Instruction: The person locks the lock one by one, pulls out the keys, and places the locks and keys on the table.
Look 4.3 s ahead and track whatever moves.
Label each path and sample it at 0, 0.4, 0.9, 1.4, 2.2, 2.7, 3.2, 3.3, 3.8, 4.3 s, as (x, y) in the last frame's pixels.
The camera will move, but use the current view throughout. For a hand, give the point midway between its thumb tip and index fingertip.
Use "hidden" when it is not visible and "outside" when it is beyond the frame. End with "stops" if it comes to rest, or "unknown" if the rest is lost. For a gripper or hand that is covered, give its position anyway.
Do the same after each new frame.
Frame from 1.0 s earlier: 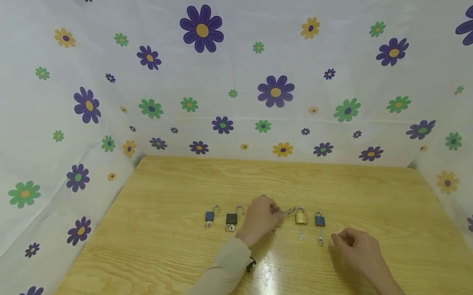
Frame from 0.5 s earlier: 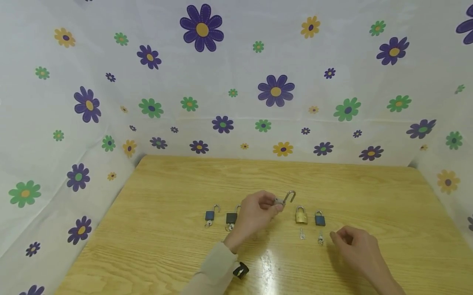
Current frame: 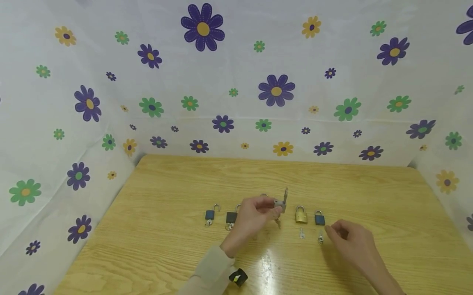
silver padlock: (280, 206) (283, 210) (286, 214) (288, 215) (285, 212) (285, 209) (286, 212) (286, 212) (286, 213) (281, 208)
bunch of silver keys: (278, 222) (280, 225) (281, 227) (284, 229) (282, 226) (286, 224) (285, 228) stops
right hand: (312, 224) (299, 214) (283, 201) (281, 199) (280, 200) (277, 214) (278, 221) (278, 221) (274, 220) (272, 226)

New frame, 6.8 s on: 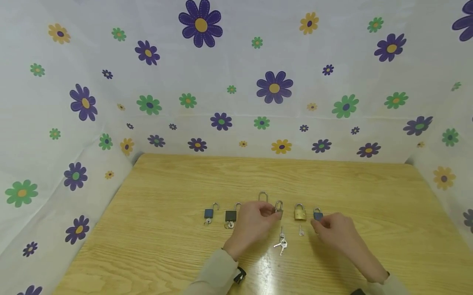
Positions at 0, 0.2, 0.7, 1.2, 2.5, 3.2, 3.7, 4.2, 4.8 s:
red padlock: (262, 199) (262, 199) (262, 199) (262, 199) (262, 199) (249, 208) (254, 206) (257, 206) (259, 204)
left hand: (270, 209) (269, 209) (266, 212) (261, 210) (269, 208) (245, 210) (247, 208) (250, 211) (249, 204)
right hand: (302, 224) (303, 227) (305, 229) (304, 230) (305, 234) stops

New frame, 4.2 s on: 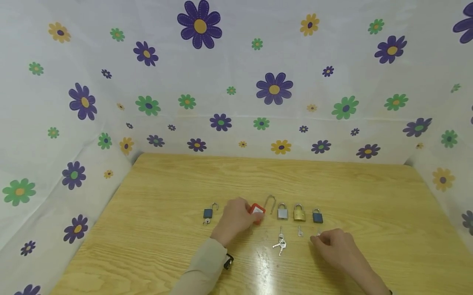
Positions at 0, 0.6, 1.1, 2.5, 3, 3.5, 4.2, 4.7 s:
red padlock: (256, 212) (259, 211) (263, 211) (265, 211) (265, 209) (264, 208) (266, 210) (266, 205)
long silver key on a ring: hidden (250, 224) hidden (265, 227) (267, 229) (267, 230) (267, 231) (269, 225)
left hand: (249, 212) (248, 205) (252, 206) (258, 210) (258, 208) (258, 208) (258, 208) (256, 203)
right hand: (303, 239) (303, 238) (284, 208) (263, 185) (263, 184) (261, 188) (267, 194) (265, 215)

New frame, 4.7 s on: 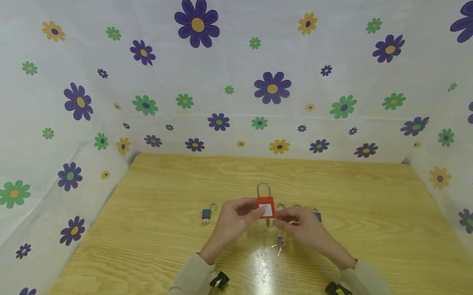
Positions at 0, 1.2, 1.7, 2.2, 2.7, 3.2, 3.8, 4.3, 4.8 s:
red padlock: (266, 207) (265, 209) (265, 208) (264, 209) (265, 208) (265, 208) (257, 203) (253, 205) (249, 204)
long silver key on a ring: (268, 225) (267, 227) (268, 226) (267, 227) (269, 228) (268, 230) (265, 236) (261, 237) (257, 236)
left hand: (255, 203) (254, 204) (255, 203) (254, 203) (254, 203) (253, 204) (247, 198) (242, 200) (239, 199)
right hand: (263, 215) (258, 222) (259, 223) (258, 227) (260, 227) (260, 228) (258, 234) (258, 240) (257, 232)

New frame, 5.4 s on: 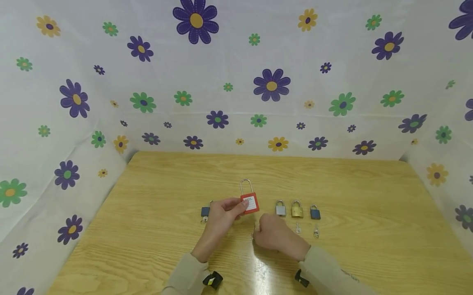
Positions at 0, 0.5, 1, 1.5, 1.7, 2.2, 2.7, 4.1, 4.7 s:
red padlock: (250, 203) (251, 204) (256, 209) stops
left hand: (240, 198) (241, 199) (246, 204) (247, 204) (247, 203) (248, 204) (247, 206) (222, 209) (223, 214)
right hand: (253, 229) (263, 221) (295, 209) (296, 212) (297, 212) (299, 216) (300, 219) (298, 222) (300, 225)

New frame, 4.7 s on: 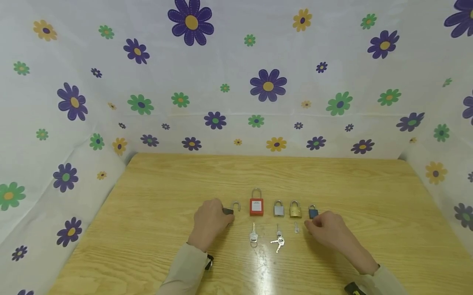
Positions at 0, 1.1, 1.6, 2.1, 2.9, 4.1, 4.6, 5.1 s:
black padlock with key: (228, 212) (232, 205) (235, 203) (242, 206) (245, 209) (250, 214) stops
left hand: (221, 215) (226, 204) (227, 200) (234, 203) (239, 204) (242, 211) stops
right hand: (298, 224) (297, 227) (286, 221) (252, 205) (246, 201) stops

